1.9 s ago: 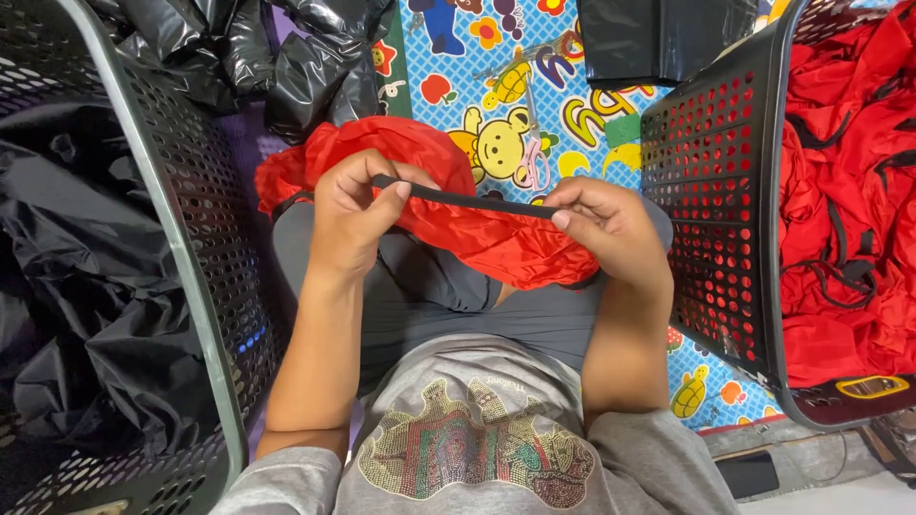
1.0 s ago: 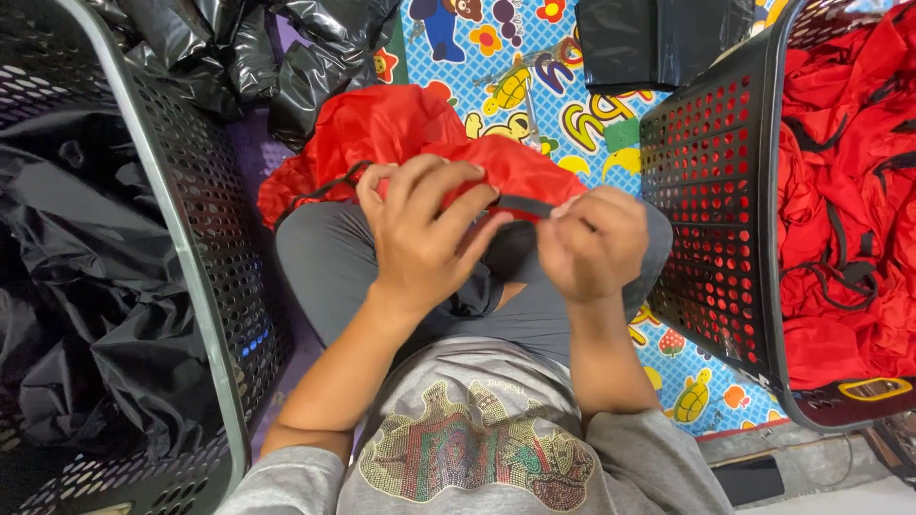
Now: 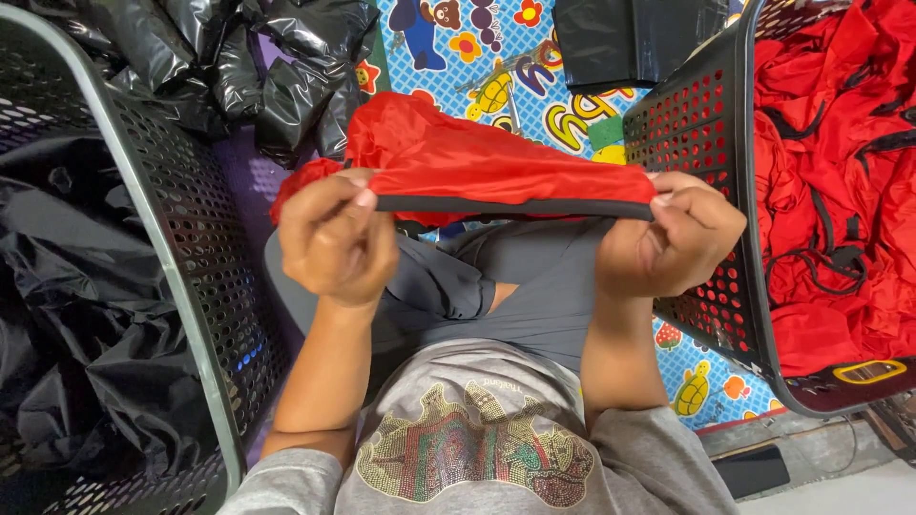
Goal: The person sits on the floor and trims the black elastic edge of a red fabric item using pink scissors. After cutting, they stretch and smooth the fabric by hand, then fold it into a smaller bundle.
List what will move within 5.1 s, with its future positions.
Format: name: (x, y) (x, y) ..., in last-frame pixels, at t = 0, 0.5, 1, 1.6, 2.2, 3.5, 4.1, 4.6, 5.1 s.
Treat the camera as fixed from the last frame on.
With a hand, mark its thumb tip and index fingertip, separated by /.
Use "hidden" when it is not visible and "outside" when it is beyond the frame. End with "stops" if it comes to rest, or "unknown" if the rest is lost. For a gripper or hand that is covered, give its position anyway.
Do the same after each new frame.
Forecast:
red fabric cover with black elastic edge: (465, 164) (439, 154) (521, 145) (473, 166) (467, 163) (444, 165) (461, 188) (467, 182) (438, 146)
left hand: (368, 181)/(377, 199) (476, 213)/(474, 189) (413, 186)/(411, 202) (341, 169)/(348, 195) (332, 172)/(336, 195) (357, 189)/(371, 186) (340, 200)/(349, 205) (395, 218)/(384, 210) (339, 165)/(330, 163)
right hand: (675, 179)/(652, 202) (553, 196)/(547, 210) (727, 190)/(703, 213) (611, 165)/(600, 196) (591, 169)/(588, 200) (547, 188)/(542, 185) (564, 193)/(559, 204) (549, 192)/(543, 196) (554, 180)/(547, 209)

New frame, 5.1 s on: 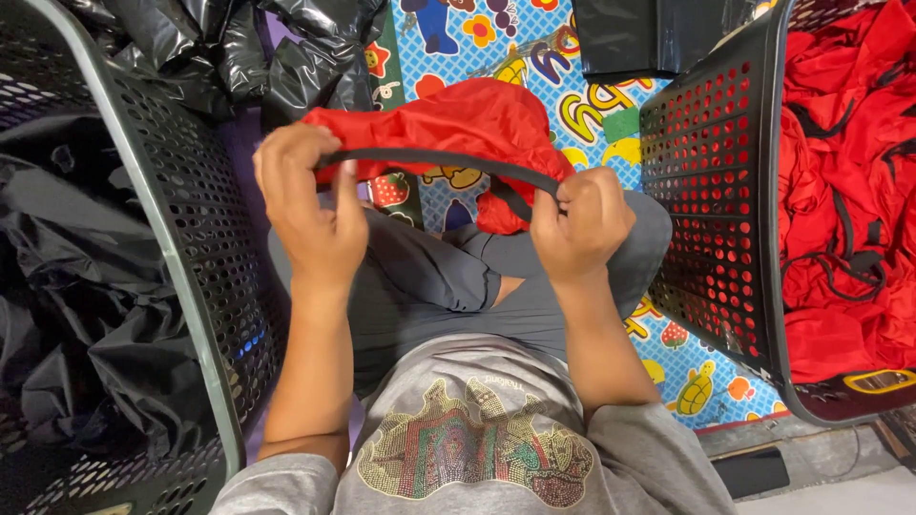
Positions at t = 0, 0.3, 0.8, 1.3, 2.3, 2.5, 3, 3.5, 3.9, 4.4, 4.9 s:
red fabric cover with black elastic edge: (451, 136) (497, 139) (459, 137) (453, 135) (434, 146) (446, 140) (434, 120) (434, 138) (440, 158) (435, 161) (425, 144)
left hand: (347, 152)/(338, 149) (482, 229)/(486, 223) (387, 165)/(401, 155) (330, 156)/(345, 142) (256, 159)/(269, 151) (328, 177)/(345, 158) (315, 146)/(347, 124) (407, 194)/(418, 199) (400, 186)/(417, 189) (360, 167)/(382, 140) (369, 166)/(384, 147)
right hand: (570, 175)/(561, 205) (542, 183)/(536, 208) (559, 168)/(542, 189) (567, 161)/(553, 185) (552, 164)/(572, 193) (541, 176)/(543, 196) (506, 181)/(509, 178) (434, 213)/(433, 147) (490, 154)/(488, 112) (508, 215)/(503, 137) (444, 226)/(471, 206)

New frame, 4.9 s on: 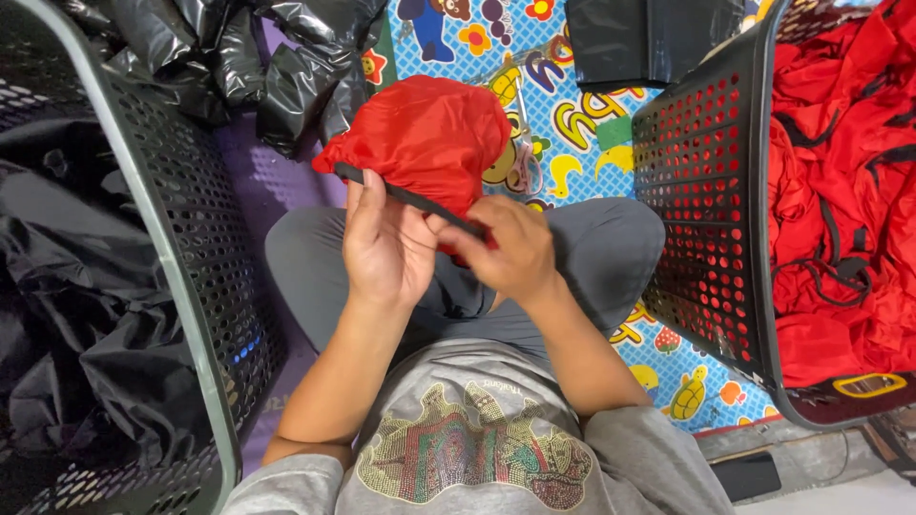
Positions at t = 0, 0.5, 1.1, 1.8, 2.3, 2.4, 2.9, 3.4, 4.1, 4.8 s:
red fabric cover with black elastic edge: (422, 150) (420, 150) (417, 148) (407, 138) (399, 140) (399, 140) (392, 137) (393, 132) (405, 137) (391, 124)
left hand: (367, 172)/(382, 153) (377, 181)/(393, 193) (376, 182)/(397, 193) (404, 196)/(386, 176) (398, 188)/(385, 170) (398, 190)/(386, 172) (405, 199)/(381, 177) (405, 192)/(383, 173) (401, 178)/(391, 162) (413, 163)/(399, 135)
right hand: (441, 231)/(468, 212) (512, 197)/(519, 194) (481, 202)/(495, 180) (451, 196)/(449, 197) (463, 191)/(458, 190) (452, 195)/(449, 191) (451, 189)/(450, 193) (445, 186)/(442, 179) (535, 124)/(524, 144) (509, 175)/(528, 169)

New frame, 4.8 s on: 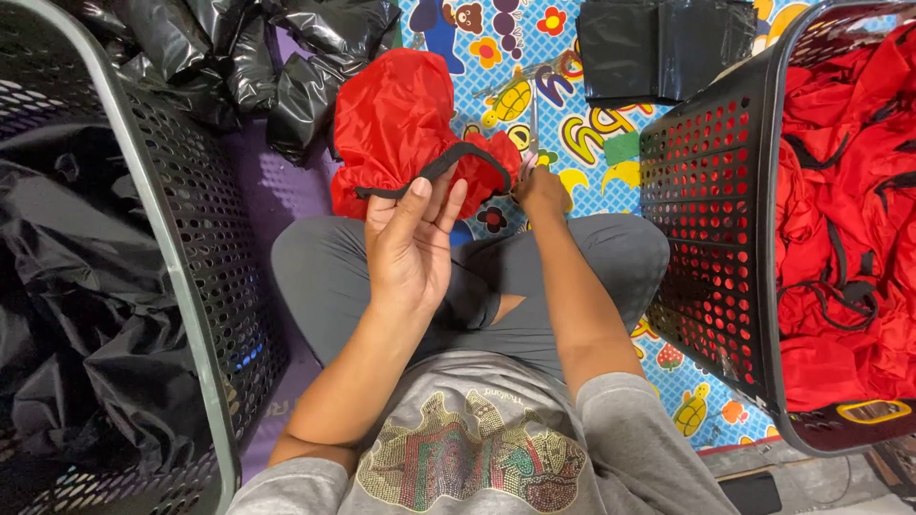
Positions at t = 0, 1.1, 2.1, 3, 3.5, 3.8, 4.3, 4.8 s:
red fabric cover with black elastic edge: (404, 140) (383, 126) (390, 135) (391, 139) (389, 139) (389, 134) stops
pink-handled scissors: (532, 146) (505, 247) (515, 249) (515, 253) (520, 256) (503, 257) (499, 259) (514, 253)
left hand: (425, 180)/(411, 151) (426, 187)/(401, 166) (423, 184)/(396, 161) (423, 182)/(401, 164) (418, 180)/(398, 160) (424, 188)/(400, 165) (419, 186)/(395, 169) (413, 180)/(390, 161)
right hand: (516, 187)/(536, 182) (494, 301)/(521, 269) (513, 286)/(527, 267) (513, 292)/(529, 271) (511, 302)/(533, 278) (507, 300)/(519, 283) (499, 302)/(516, 283) (514, 298)/(527, 284)

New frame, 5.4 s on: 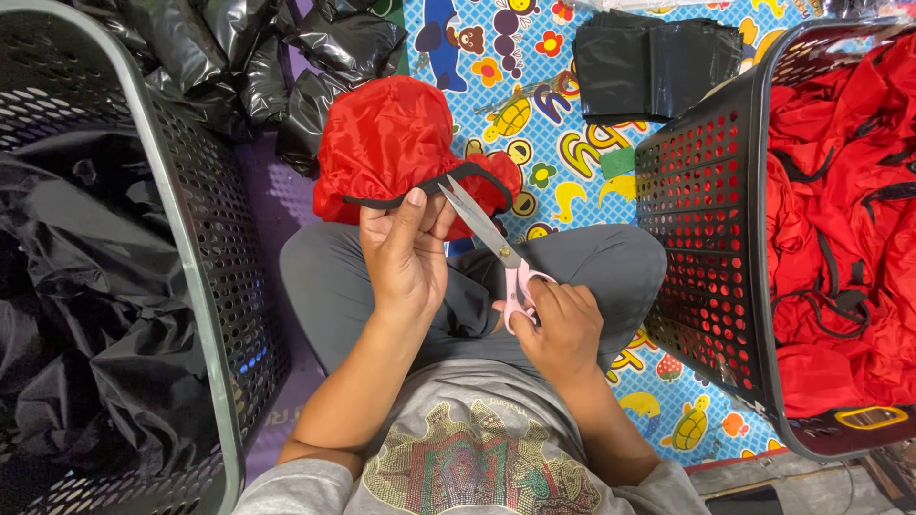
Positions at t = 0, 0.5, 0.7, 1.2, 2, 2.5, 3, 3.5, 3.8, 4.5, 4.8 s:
red fabric cover with black elastic edge: (398, 150) (396, 157) (400, 161) (401, 158) (389, 153) (391, 154) (389, 155) (405, 168) (411, 176) (409, 178) (424, 185)
pink-handled scissors: (508, 256) (524, 253) (519, 254) (538, 254) (514, 254) (509, 253) (514, 253) (562, 229) (511, 202) (506, 176) (541, 152)
left hand: (418, 194)/(401, 180) (407, 184)/(394, 167) (408, 191)/(398, 175) (397, 179)/(395, 162) (398, 194)/(402, 178) (408, 196)/(414, 196) (407, 197)/(413, 196) (428, 202)/(426, 211) (447, 216)/(445, 225) (461, 219)/(470, 198) (479, 231)/(485, 223)
right hand: (507, 304)/(523, 284) (533, 302)/(545, 282) (528, 299)/(542, 278) (543, 303)/(554, 284) (522, 300)/(539, 282) (515, 299)/(533, 280) (522, 296)/(536, 284) (514, 267)/(552, 254) (484, 220)/(519, 224) (492, 235)/(510, 213) (504, 211)/(526, 189)

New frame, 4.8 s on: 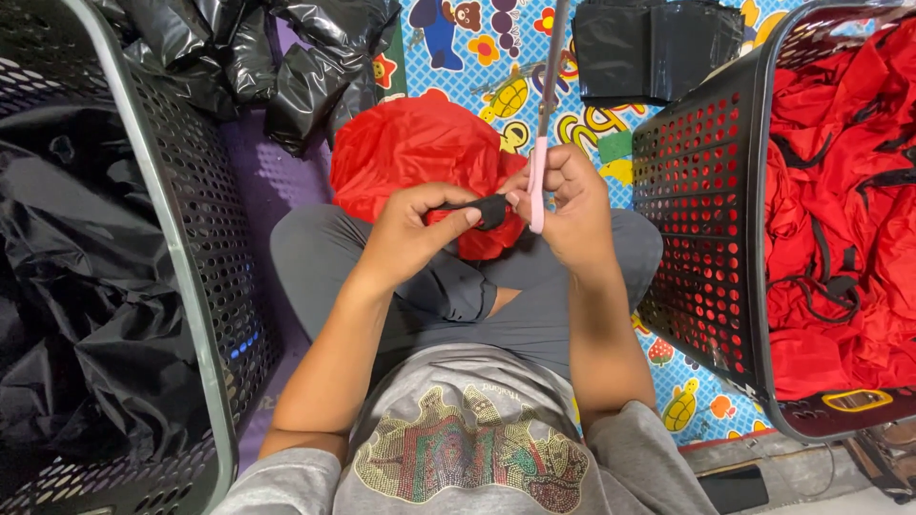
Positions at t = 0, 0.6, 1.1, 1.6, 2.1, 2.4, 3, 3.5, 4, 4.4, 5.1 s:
red fabric cover with black elastic edge: (421, 164) (423, 139) (415, 134) (416, 134) (418, 147) (423, 148) (425, 154) (424, 154) (417, 147) (416, 150) (456, 186)
pink-handled scissors: (542, 132) (527, 232) (519, 240) (534, 237) (519, 241) (541, 237) (515, 250) (538, 247) (512, 254) (513, 255) (566, 145)
left hand: (477, 214)/(484, 204) (460, 179)/(459, 168) (457, 179)/(455, 164) (454, 179)/(454, 166) (452, 190)/(452, 175) (446, 186)/(448, 181) (447, 193)/(450, 192) (441, 189)/(441, 189) (443, 196)/(443, 191) (443, 196)/(446, 193) (416, 181)/(421, 173)
right hand: (503, 193)/(526, 170) (525, 279)/(543, 263) (520, 288)/(536, 271) (539, 286)/(545, 271) (522, 282)/(537, 263) (537, 288)/(551, 267) (522, 299)/(536, 277) (522, 301)/(547, 285) (516, 309)/(529, 286) (520, 309)/(532, 289) (561, 187)/(575, 179)

